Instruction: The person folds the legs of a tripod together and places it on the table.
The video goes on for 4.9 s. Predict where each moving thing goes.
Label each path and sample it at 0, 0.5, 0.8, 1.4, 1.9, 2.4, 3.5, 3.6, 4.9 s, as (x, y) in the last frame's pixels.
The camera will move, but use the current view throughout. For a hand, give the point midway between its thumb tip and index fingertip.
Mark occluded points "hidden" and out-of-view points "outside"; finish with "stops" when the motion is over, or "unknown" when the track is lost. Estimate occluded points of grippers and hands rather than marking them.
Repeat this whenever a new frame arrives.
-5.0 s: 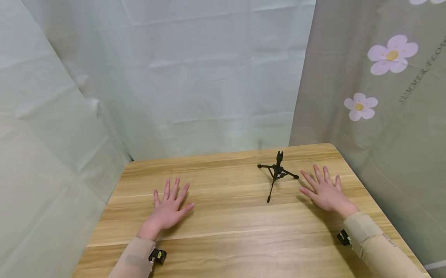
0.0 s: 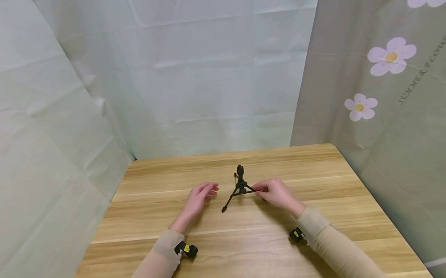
black mini tripod: (240, 185) (238, 185) (238, 185) (238, 185) (238, 185) (237, 185) (237, 185) (237, 185) (231, 185)
left hand: (207, 185) (206, 186) (210, 190) (215, 200) (217, 203) (216, 205) (217, 203) (217, 203) (221, 193)
right hand: (246, 192) (243, 194) (245, 192) (241, 171) (229, 168) (227, 170) (227, 171) (227, 171) (222, 169)

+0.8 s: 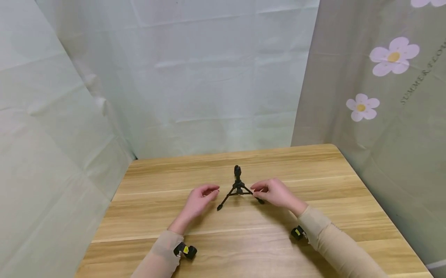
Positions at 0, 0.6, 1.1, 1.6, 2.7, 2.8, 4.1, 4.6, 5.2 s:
left hand: (211, 190) (215, 200) (217, 203) (217, 205) (218, 203) (218, 202) (221, 193) stops
right hand: (245, 192) (242, 171) (230, 168) (228, 170) (228, 171) (228, 170) (222, 169) stops

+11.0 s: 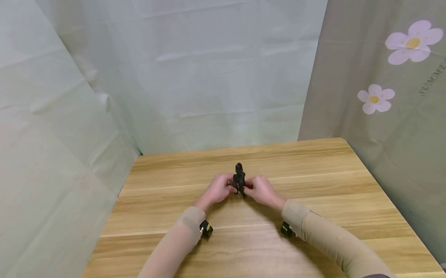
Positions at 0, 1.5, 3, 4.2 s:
left hand: (229, 187) (224, 170) (236, 172) (224, 172)
right hand: (235, 189) (243, 185) (235, 195) (244, 189)

